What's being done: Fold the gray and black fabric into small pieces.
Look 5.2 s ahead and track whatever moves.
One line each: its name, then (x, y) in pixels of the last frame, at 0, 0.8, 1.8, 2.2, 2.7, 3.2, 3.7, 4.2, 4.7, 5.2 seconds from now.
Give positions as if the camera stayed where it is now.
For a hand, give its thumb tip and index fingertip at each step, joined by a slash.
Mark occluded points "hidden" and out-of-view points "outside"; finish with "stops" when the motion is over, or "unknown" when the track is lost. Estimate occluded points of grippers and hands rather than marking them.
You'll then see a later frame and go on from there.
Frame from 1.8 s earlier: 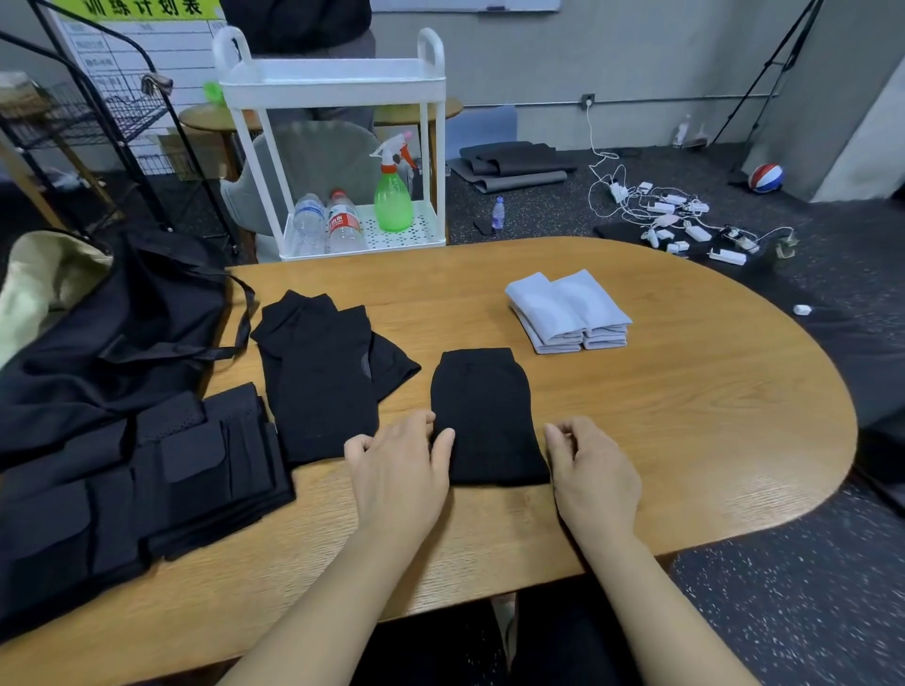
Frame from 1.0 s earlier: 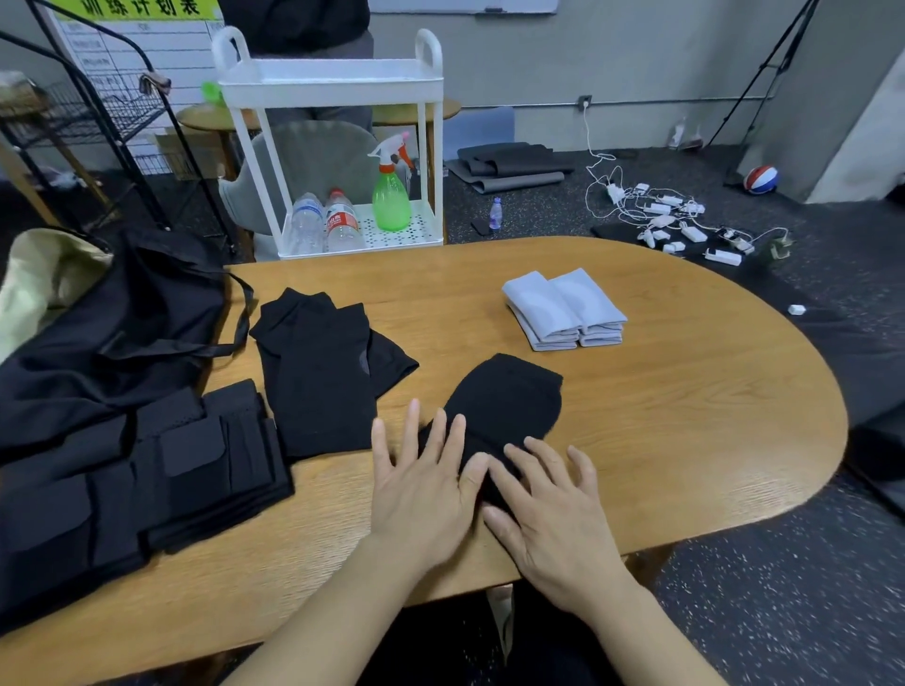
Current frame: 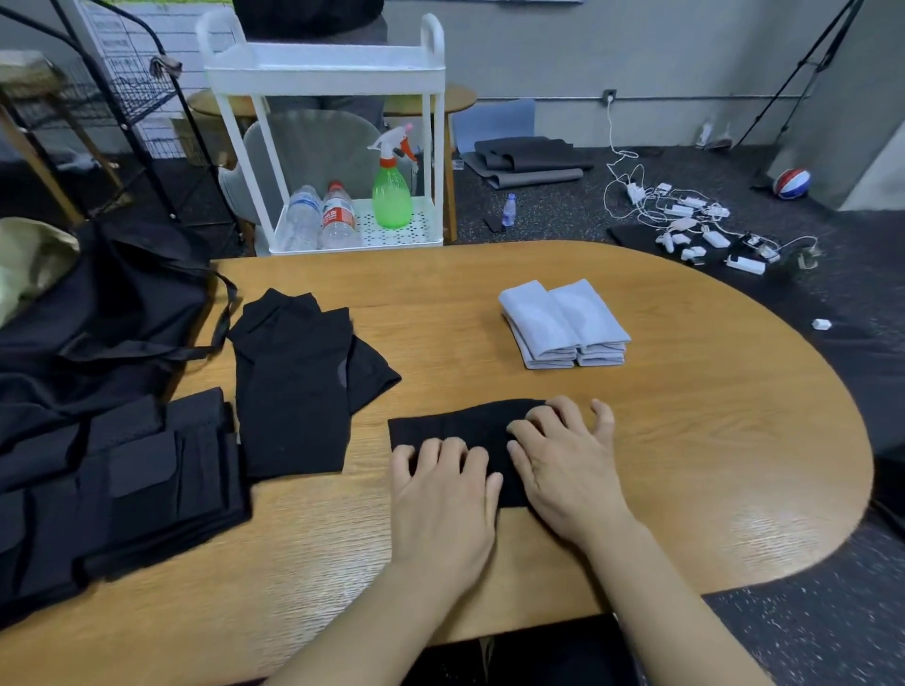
black fabric sleeve with gray patch: (484, 446) (488, 460) (482, 461) (484, 446) (487, 439) (489, 439) (490, 444) (489, 445) (495, 441) (496, 427)
left hand: (491, 473)/(479, 479) (475, 485)/(483, 485) (463, 521)/(470, 517) (470, 454)/(461, 466) (464, 431)/(448, 415) (470, 474)/(478, 433) (462, 501)/(447, 420) (464, 471)/(467, 464) (464, 436)/(463, 447) (469, 396)/(464, 404)
right hand: (520, 439)/(520, 441) (532, 447)/(521, 438) (517, 558)/(497, 491) (514, 458)/(515, 471) (524, 440)/(533, 453) (515, 462)/(515, 439) (531, 510)/(553, 429) (519, 504)/(507, 472) (536, 459)/(514, 447) (542, 413)/(546, 445)

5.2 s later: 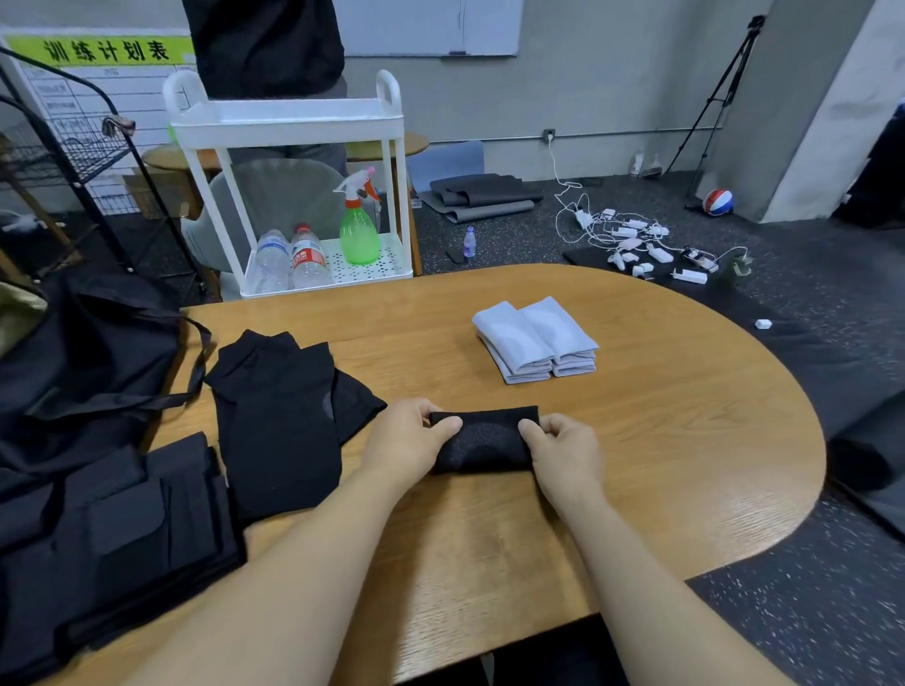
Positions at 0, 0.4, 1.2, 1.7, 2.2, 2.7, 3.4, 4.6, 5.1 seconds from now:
black fabric sleeve with gray patch: (485, 441) (486, 440) (490, 438) (492, 441) (493, 442) (462, 403) (487, 353) stops
black fabric sleeve with gray patch: (279, 429) (279, 429) (279, 429) (279, 429) (279, 429) (279, 429) (279, 429) (306, 443) (304, 414)
left hand: (456, 413)/(451, 422) (452, 412)/(440, 411) (470, 431)/(470, 392) (482, 458)/(468, 411) (476, 466)/(472, 426) (442, 384)/(443, 370) (467, 340)/(477, 327) (308, 352)/(312, 320) (252, 383)/(257, 345)
right hand: (526, 423)/(534, 452) (529, 412)/(540, 412) (511, 448)/(512, 415) (500, 466)/(506, 410) (541, 482)/(523, 458) (485, 465)/(464, 428) (485, 406)/(483, 384) (358, 442)/(358, 419) (315, 436)/(316, 449)

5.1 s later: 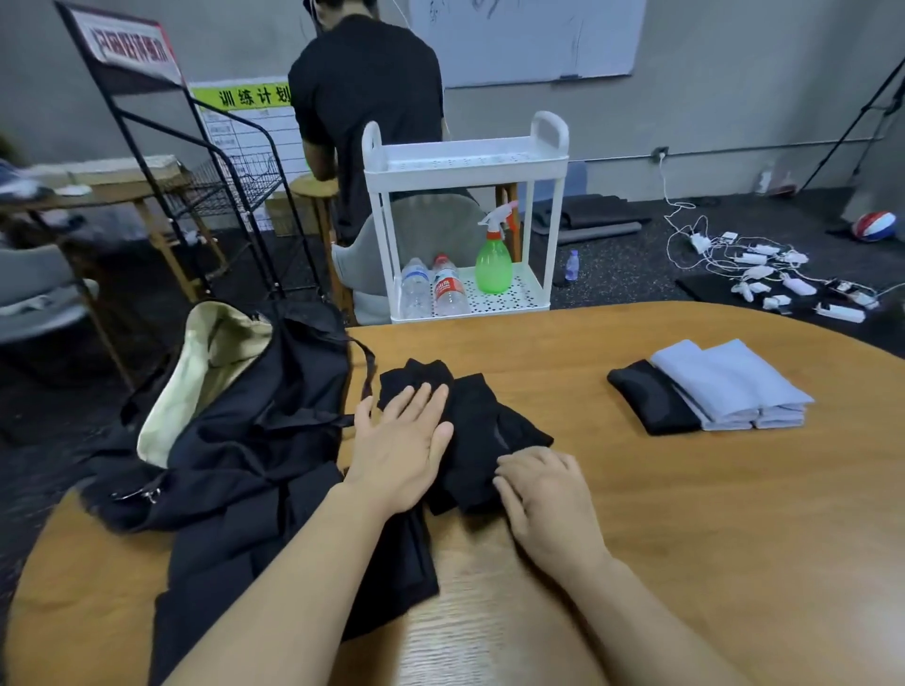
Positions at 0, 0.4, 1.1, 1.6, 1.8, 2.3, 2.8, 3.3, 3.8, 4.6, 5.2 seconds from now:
black fabric sleeve with gray patch: (467, 446) (557, 451) (620, 532) (639, 554) (645, 560) (649, 562) (655, 560) (662, 559) (661, 561) (646, 522) (643, 519)
left hand: (445, 418)/(443, 379) (511, 447)/(506, 407) (612, 515)/(591, 467) (669, 621)/(606, 511) (655, 616)/(603, 510) (629, 497)/(611, 437) (654, 508)/(598, 443) (628, 533)/(599, 482) (683, 667)/(657, 637) (632, 530)/(615, 559) (610, 528)/(587, 539)
right hand: (501, 476)/(494, 487) (643, 478)/(640, 492) (674, 548)/(658, 514) (723, 613)/(693, 516) (732, 626)/(702, 525) (658, 500)/(663, 445) (657, 499)/(651, 446) (695, 498)/(696, 453) (738, 669)/(687, 605) (692, 543)/(697, 551) (718, 539)/(721, 543)

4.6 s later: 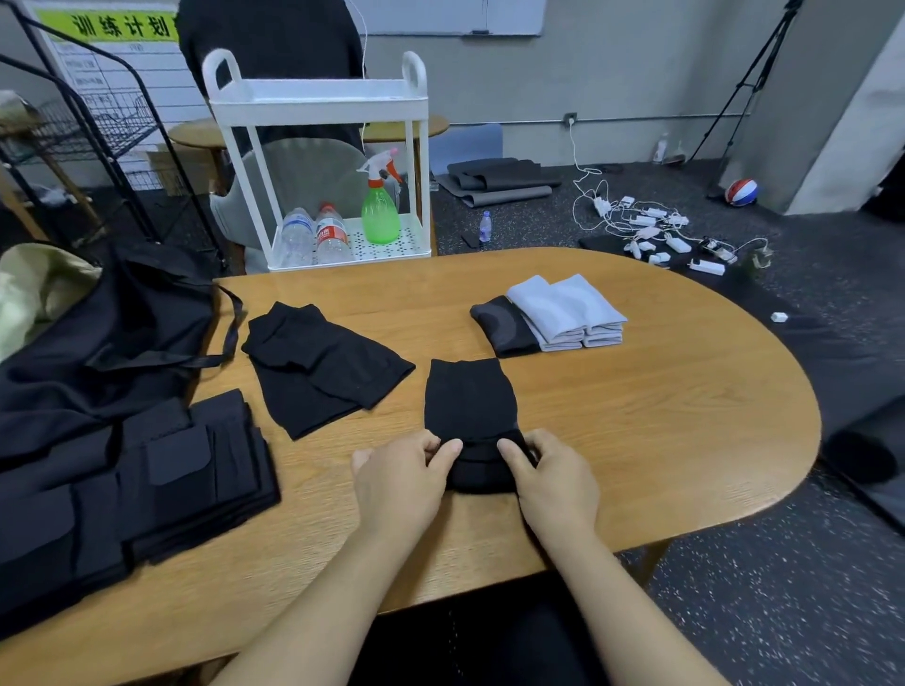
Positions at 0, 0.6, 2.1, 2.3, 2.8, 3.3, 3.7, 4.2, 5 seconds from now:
black fabric sleeve with gray patch: (474, 424) (473, 423) (497, 431) (491, 432) (508, 422) (503, 422) (497, 427) (495, 438) (491, 420)
left hand: (453, 428)/(442, 455) (437, 430)/(422, 443) (462, 437)/(459, 399) (466, 417)/(465, 394) (494, 438)/(495, 430) (482, 429)/(497, 423) (496, 457)/(491, 463) (495, 481)/(484, 467) (481, 425)/(474, 444)
right hand: (504, 435)/(514, 444) (525, 429)/(531, 435) (485, 485)/(480, 460) (513, 428)/(505, 411) (541, 428)/(533, 422) (535, 442)/(531, 428) (548, 439)/(537, 440) (535, 471)/(526, 458) (515, 423)/(516, 430)

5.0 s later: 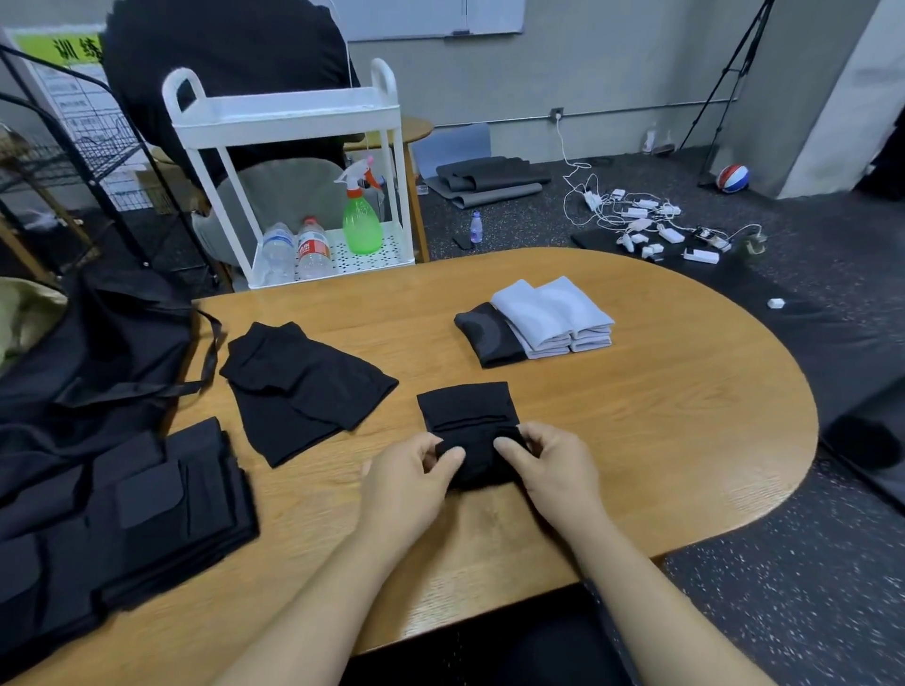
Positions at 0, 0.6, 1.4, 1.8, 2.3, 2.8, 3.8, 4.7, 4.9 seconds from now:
left hand: (461, 441)/(454, 461) (443, 424)/(435, 427) (476, 481)/(475, 423) (455, 477)/(451, 444) (466, 483)/(476, 448) (450, 415)/(457, 432) (421, 398)/(410, 387) (473, 442)/(450, 394) (460, 437)/(432, 395)
right hand: (497, 437)/(499, 444) (505, 419)/(522, 434) (476, 476)/(489, 438) (483, 475)/(498, 427) (501, 494)/(479, 468) (513, 426)/(502, 420) (520, 389)/(533, 382) (481, 444)/(492, 406) (501, 436)/(507, 388)

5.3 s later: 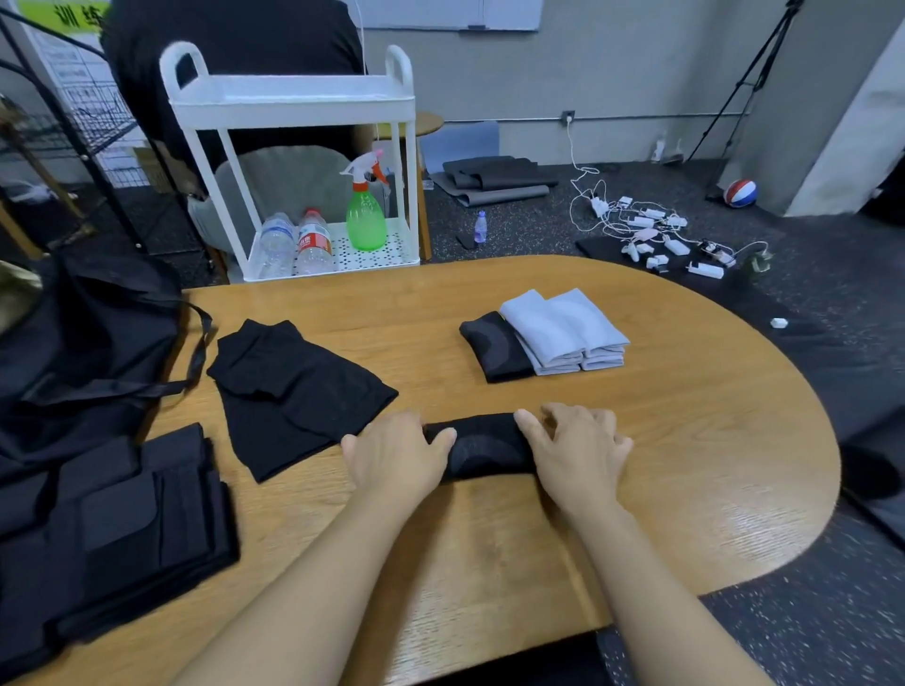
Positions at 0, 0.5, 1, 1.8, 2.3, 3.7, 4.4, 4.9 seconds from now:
black fabric sleeve with gray patch: (482, 446) (485, 443) (499, 365) (505, 340) (505, 326) (496, 330) stops
black fabric sleeve: (311, 383) (311, 383) (311, 383) (311, 383) (311, 383) (325, 385) (443, 434) (445, 465)
left hand: (441, 420)/(419, 447) (442, 410)/(429, 428) (462, 333)/(461, 325) (491, 313)/(509, 309) (486, 308)/(500, 303) (293, 420)/(283, 363) (326, 423)/(328, 381) (453, 516)/(437, 445)
right hand: (524, 408)/(542, 407) (522, 423)/(538, 433) (556, 369)/(550, 367) (530, 369)/(526, 367) (511, 360)/(507, 336) (382, 434)/(373, 437) (473, 544)/(474, 544) (455, 508)/(477, 449)

